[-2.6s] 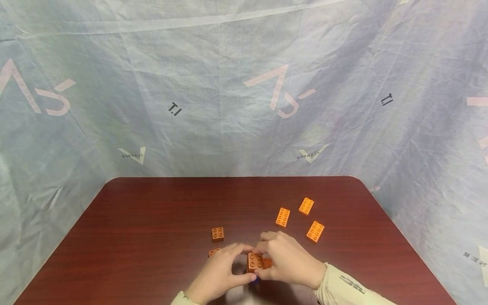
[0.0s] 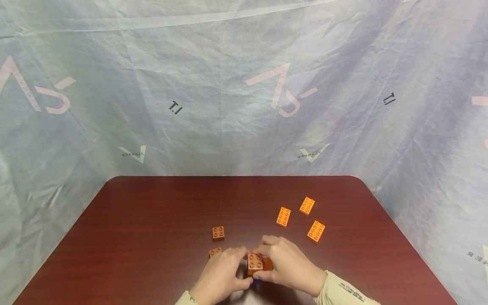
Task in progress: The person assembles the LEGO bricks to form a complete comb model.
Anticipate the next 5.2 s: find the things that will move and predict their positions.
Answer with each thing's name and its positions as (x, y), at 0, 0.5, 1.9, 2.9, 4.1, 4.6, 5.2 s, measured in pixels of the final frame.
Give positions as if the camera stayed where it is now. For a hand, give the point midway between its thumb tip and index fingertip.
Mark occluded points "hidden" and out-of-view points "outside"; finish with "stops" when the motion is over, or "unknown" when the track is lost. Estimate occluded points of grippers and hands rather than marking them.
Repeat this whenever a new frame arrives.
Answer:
right hand: (253, 268) (251, 267) (313, 217) (323, 228) (319, 236) (313, 233) (310, 233)

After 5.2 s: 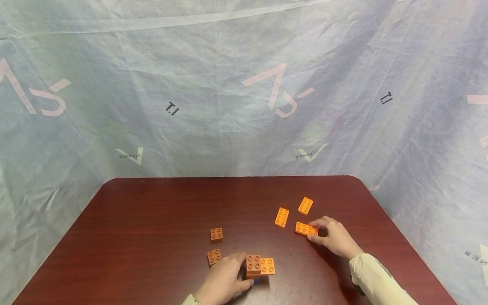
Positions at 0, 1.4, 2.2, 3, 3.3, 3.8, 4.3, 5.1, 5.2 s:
orange 2x4 LEGO plate: (307, 230) (269, 243) (261, 259) stops
left hand: (253, 273) (253, 272) (253, 271) (256, 260) (255, 262) stops
right hand: (309, 233) (271, 246) (261, 261) (263, 264) stops

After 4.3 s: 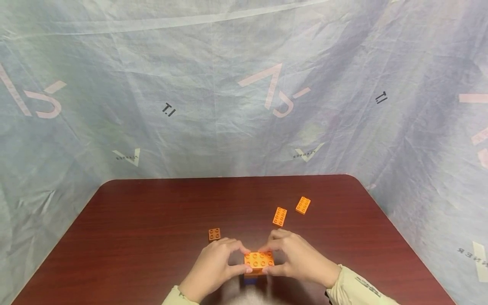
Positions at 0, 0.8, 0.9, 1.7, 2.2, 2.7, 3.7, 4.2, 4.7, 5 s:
left hand: (252, 265) (253, 264) (252, 264) (250, 274) (250, 274) (251, 273) (250, 275) stops
right hand: (259, 265) (260, 265) (260, 265) (261, 265) (260, 266) (257, 258) (241, 232) (235, 230) (224, 232) (215, 234)

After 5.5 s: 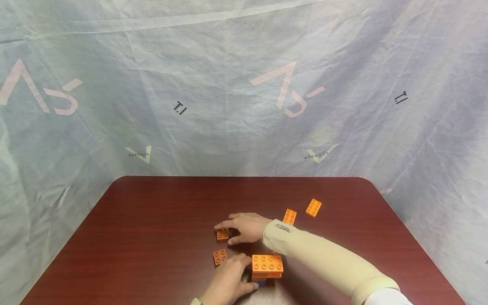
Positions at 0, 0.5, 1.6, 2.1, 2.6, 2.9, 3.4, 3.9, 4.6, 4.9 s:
brown 2x2 LEGO brick: (223, 235) (231, 234) (239, 228) (246, 224) (255, 224) (259, 231) (262, 250) (261, 256) stops
right hand: (221, 237) (229, 236) (237, 229) (244, 226) (253, 228) (256, 234) (259, 253) (259, 258) stops

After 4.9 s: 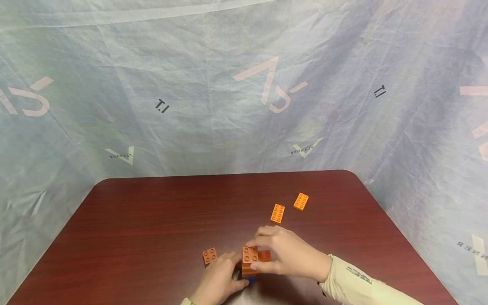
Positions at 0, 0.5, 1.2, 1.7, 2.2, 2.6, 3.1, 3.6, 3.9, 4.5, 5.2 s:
left hand: (248, 274) (246, 260) (248, 258) (248, 259) (248, 260) (247, 269) (246, 273) stops
right hand: (248, 257) (248, 258) (245, 260) (246, 261) (247, 261) (248, 261) (247, 262) (259, 234) (271, 216) (284, 209) (281, 208)

